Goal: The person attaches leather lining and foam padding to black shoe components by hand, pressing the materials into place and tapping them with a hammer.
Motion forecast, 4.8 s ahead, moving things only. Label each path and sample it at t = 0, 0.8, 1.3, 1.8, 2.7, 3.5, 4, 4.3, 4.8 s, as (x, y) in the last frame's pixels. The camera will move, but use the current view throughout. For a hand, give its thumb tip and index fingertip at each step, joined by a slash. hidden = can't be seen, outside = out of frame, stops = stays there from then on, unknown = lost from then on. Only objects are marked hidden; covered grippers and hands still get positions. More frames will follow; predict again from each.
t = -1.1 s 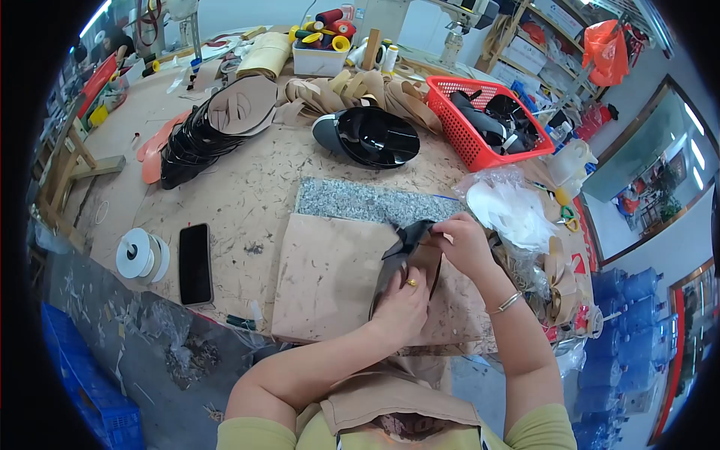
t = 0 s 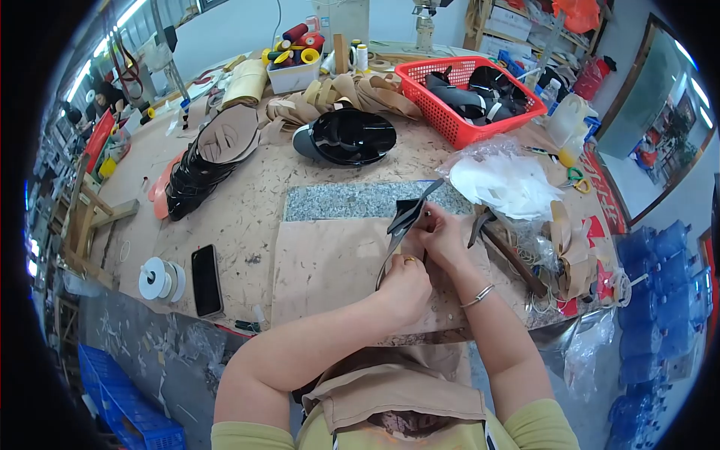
black shoe upper with tan lining: (405, 234) (367, 260) (368, 265) (367, 247) (360, 250) (356, 253) (369, 254) (382, 264) (380, 233)
left hand: (412, 297)/(404, 281) (378, 337)/(361, 283) (337, 239)/(333, 206) (361, 334)/(376, 296) (362, 309)/(356, 294) (366, 309)/(365, 299) (374, 318)/(368, 312) (366, 322)/(355, 317) (365, 305)/(368, 302)
right hand: (413, 231)/(415, 215) (382, 329)/(380, 296) (399, 253)/(404, 226) (436, 323)/(409, 288) (400, 299)/(390, 286) (401, 304)/(396, 299) (394, 310)/(395, 301) (396, 312)/(406, 302) (424, 309)/(410, 302)

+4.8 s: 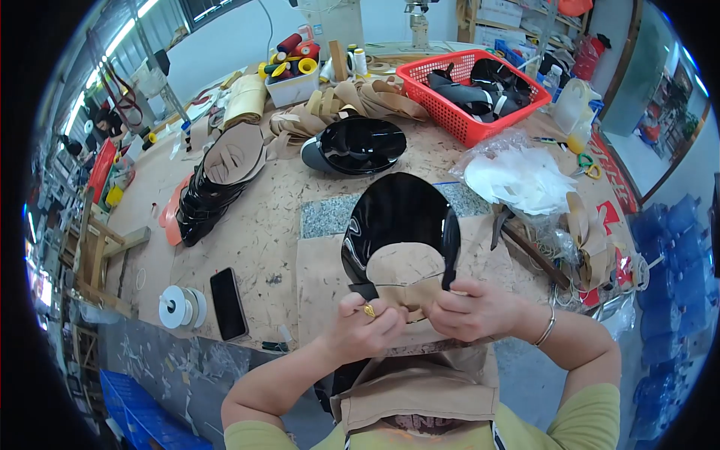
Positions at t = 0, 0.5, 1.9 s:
black shoe upper with tan lining: (402, 245) (416, 265) (431, 263)
left hand: (393, 319)/(396, 316) (394, 335)/(401, 318) (407, 337)/(412, 321)
right hand: (453, 317)/(438, 312) (444, 337)/(431, 320) (415, 351)/(422, 309)

